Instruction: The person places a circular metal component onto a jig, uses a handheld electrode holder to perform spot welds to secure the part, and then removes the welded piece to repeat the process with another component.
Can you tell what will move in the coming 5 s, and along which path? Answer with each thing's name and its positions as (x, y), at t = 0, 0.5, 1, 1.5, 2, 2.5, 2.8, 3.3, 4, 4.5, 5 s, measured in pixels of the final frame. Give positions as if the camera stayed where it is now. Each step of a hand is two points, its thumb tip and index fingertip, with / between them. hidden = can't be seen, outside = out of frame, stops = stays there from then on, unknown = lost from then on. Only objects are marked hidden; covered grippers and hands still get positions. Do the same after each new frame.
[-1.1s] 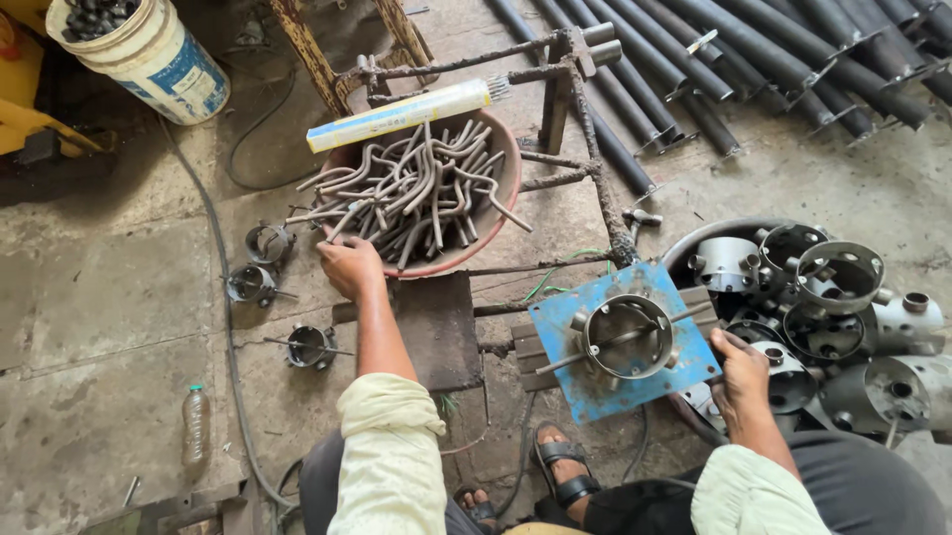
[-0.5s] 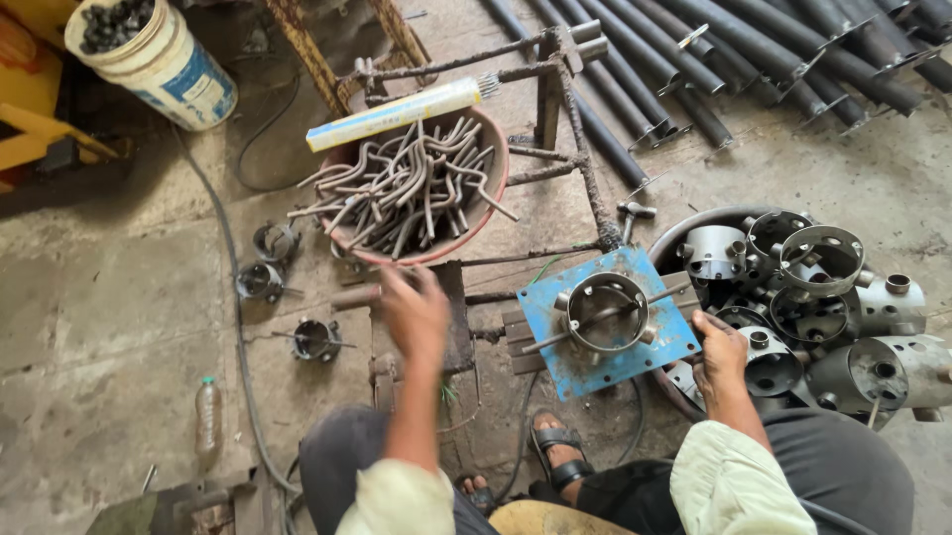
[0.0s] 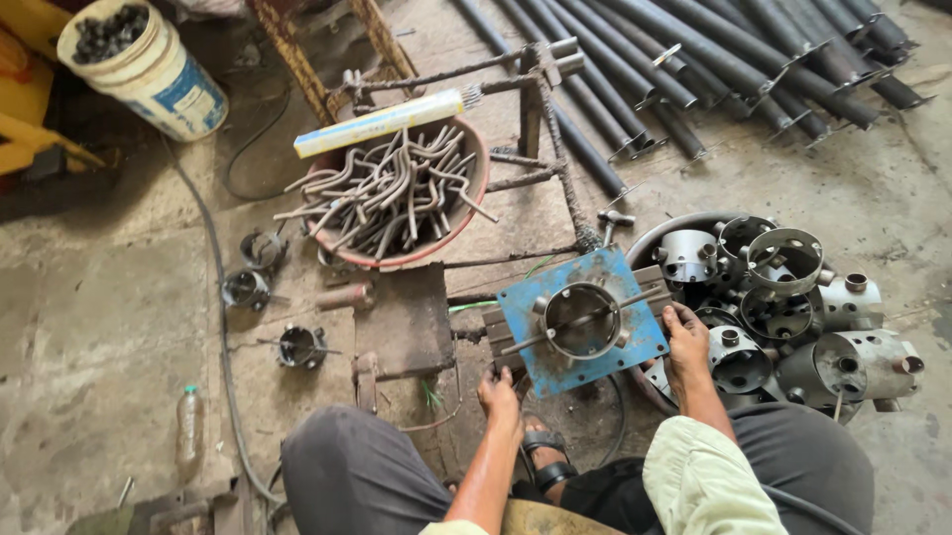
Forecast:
blue metal jig with cylindrical ring: (582, 321) (577, 276) (560, 276) (553, 276) (546, 278) (540, 278) (544, 285) (550, 290) (539, 300) (539, 307) (532, 297)
left hand: (506, 364)/(506, 355) (504, 332)/(501, 332) (495, 328)/(488, 343) (480, 324)/(476, 340) (475, 320)/(473, 326) (463, 331)/(471, 332) (466, 334)/(473, 333) (472, 339)/(478, 350) (471, 344)/(454, 349) (468, 344)/(470, 350) (461, 342)/(464, 349)
right hand: (667, 300)/(662, 293) (670, 258)/(663, 250) (648, 266)/(642, 258) (641, 276)/(635, 267) (633, 283)/(627, 268) (627, 279)/(623, 270) (630, 287)/(625, 275) (634, 292)/(630, 281) (628, 304)/(624, 287) (621, 302)/(619, 288) (616, 291)/(614, 280)

